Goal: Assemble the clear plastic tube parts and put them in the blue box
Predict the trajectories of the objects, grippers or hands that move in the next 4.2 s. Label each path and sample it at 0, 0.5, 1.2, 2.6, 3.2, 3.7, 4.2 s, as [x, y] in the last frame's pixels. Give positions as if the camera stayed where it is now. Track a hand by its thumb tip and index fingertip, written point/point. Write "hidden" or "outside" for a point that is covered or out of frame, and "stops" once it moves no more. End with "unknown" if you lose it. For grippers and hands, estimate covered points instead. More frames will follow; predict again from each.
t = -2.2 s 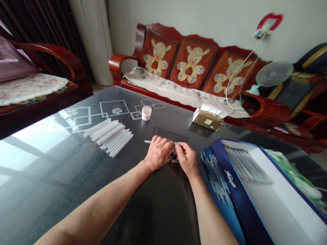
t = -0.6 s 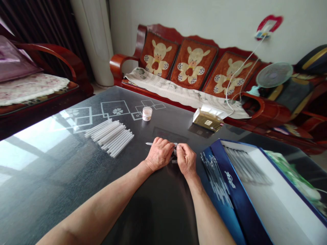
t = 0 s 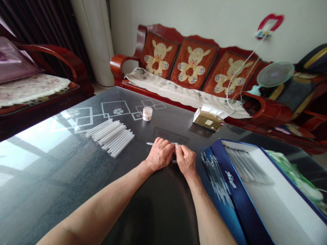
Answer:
translucent pen barrel: [162, 144] [175, 136] [152, 134] [168, 146] stops
small clear pen cap: hidden hidden [162, 155] hidden [178, 143] stops
left hand: [174, 149]/[176, 147] [171, 144]/[171, 139] [153, 130]/[155, 129] [172, 148]/[175, 145] [173, 148]/[171, 149] [172, 147]/[170, 148] [173, 146]/[172, 145]
right hand: [177, 146]/[174, 152] [190, 142]/[183, 146] [168, 158]/[160, 155] unknown

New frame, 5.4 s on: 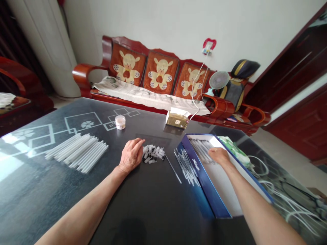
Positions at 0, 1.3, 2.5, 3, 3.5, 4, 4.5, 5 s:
translucent pen barrel: hidden [104, 158] [138, 155] [136, 152] [135, 153] [136, 152] [135, 150] [128, 151]
thin pen refill: [173, 169] [173, 169] [170, 162] [170, 144] [167, 145] [159, 147] hidden hidden
left hand: [141, 148]/[145, 141] [112, 167]/[114, 158] [147, 155]/[153, 149] [150, 153]/[151, 148] [149, 151]/[148, 150] [149, 152]/[150, 149] [147, 151]/[150, 145] [137, 145]/[141, 138]
right hand: [211, 146]/[209, 150] [158, 176]/[154, 174] [171, 163]/[172, 166] [167, 145]/[167, 140] [164, 145]/[160, 146] [156, 148]/[152, 148] [162, 143]/[163, 144] [151, 152]/[147, 151]

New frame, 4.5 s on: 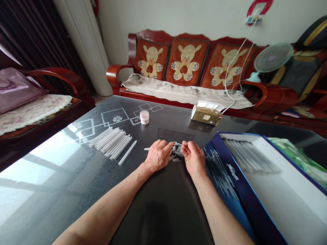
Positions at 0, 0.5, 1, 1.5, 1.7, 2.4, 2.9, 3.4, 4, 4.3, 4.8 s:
translucent pen barrel: [158, 147] [152, 147] [150, 147] [151, 147] [152, 145] [159, 147] [158, 146] [160, 146] stops
left hand: [171, 149]/[174, 143] [161, 142]/[165, 135] [157, 139]/[161, 132] [160, 140]/[163, 135] [163, 142]/[166, 136] [170, 148]/[173, 143] [170, 149]/[173, 143] [171, 149]/[174, 146] [173, 151]/[175, 148] stops
right hand: [189, 142]/[189, 143] [175, 151]/[171, 149] [160, 162]/[158, 160] [160, 161]/[159, 161] [173, 151]/[168, 147] [176, 147]/[176, 143] [175, 147]/[174, 144] [176, 148]/[174, 147] [177, 150]/[176, 150] stops

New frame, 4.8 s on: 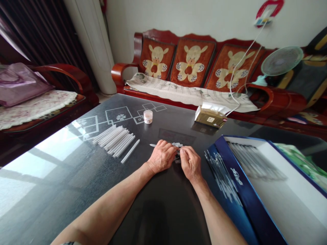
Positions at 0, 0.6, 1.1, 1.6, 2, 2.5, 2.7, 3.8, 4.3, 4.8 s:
translucent pen barrel: [165, 148] [164, 148] [176, 140] [159, 139] [158, 138] [169, 148] [171, 150] [176, 153] [176, 153] [174, 151]
small clear pen cap: hidden hidden hidden hidden [172, 159] [185, 149] [190, 145] [185, 147] [184, 147] [182, 147]
left hand: [177, 153]/[178, 150] [176, 153]/[178, 151] [172, 145]/[171, 143] [160, 134]/[162, 137] [161, 134]/[163, 133] [176, 149]/[179, 143] [177, 153]/[182, 146] [181, 153]/[181, 159] [181, 152]/[180, 160] [177, 153]/[179, 148]
right hand: [182, 151]/[179, 152] [181, 151]/[179, 152] [189, 147]/[187, 148] [174, 157]/[171, 154] [176, 161]/[170, 158] unknown

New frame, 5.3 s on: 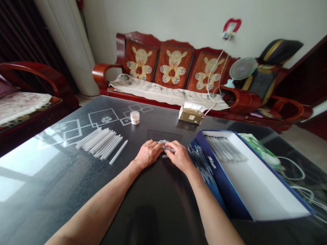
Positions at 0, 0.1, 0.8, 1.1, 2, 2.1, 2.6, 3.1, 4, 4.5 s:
translucent pen barrel: [162, 148] [163, 148] [229, 147] hidden hidden hidden hidden hidden hidden hidden
translucent pen barrel: [119, 152] [119, 152] [119, 152] [119, 152] [130, 140] [134, 143] [143, 143] [139, 139] [144, 137] [145, 138]
thin pen refill: hidden hidden hidden hidden hidden hidden hidden hidden [178, 136] [172, 141]
left hand: [163, 150]/[164, 145] [164, 151]/[166, 145] [149, 138]/[151, 134] [148, 138]/[151, 135] [127, 146]/[132, 143] [128, 146]/[136, 141] [148, 141]/[151, 138] [152, 136]/[150, 135] [156, 140]/[157, 136] [157, 140]/[157, 138]
right hand: [167, 150]/[164, 148] [168, 151]/[164, 150] [231, 150]/[228, 150] [231, 145]/[230, 146] [175, 169]/[171, 167] [175, 169]/[171, 168] [176, 168]/[172, 167] [193, 158]/[190, 154] [174, 133]/[172, 131] [170, 135]/[164, 138]

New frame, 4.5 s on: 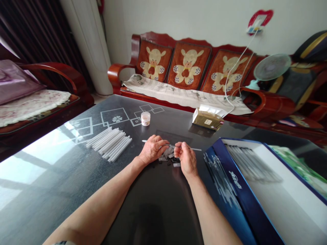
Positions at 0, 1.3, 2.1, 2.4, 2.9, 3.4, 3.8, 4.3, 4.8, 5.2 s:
small black pen end plug: hidden hidden [166, 148] [172, 142] [170, 142] [169, 143] hidden hidden hidden hidden
left hand: [168, 146]/[168, 143] [162, 140]/[164, 139] [160, 139]/[163, 136] [164, 143]/[168, 139] [167, 145]/[170, 142] [167, 145]/[170, 144] [168, 148]/[171, 146] stops
right hand: [183, 142]/[176, 145] [171, 150]/[167, 145] [167, 149]/[166, 147] [174, 144]/[174, 141] [172, 145]/[172, 142] [171, 146]/[170, 143] [175, 145]/[172, 151] stops

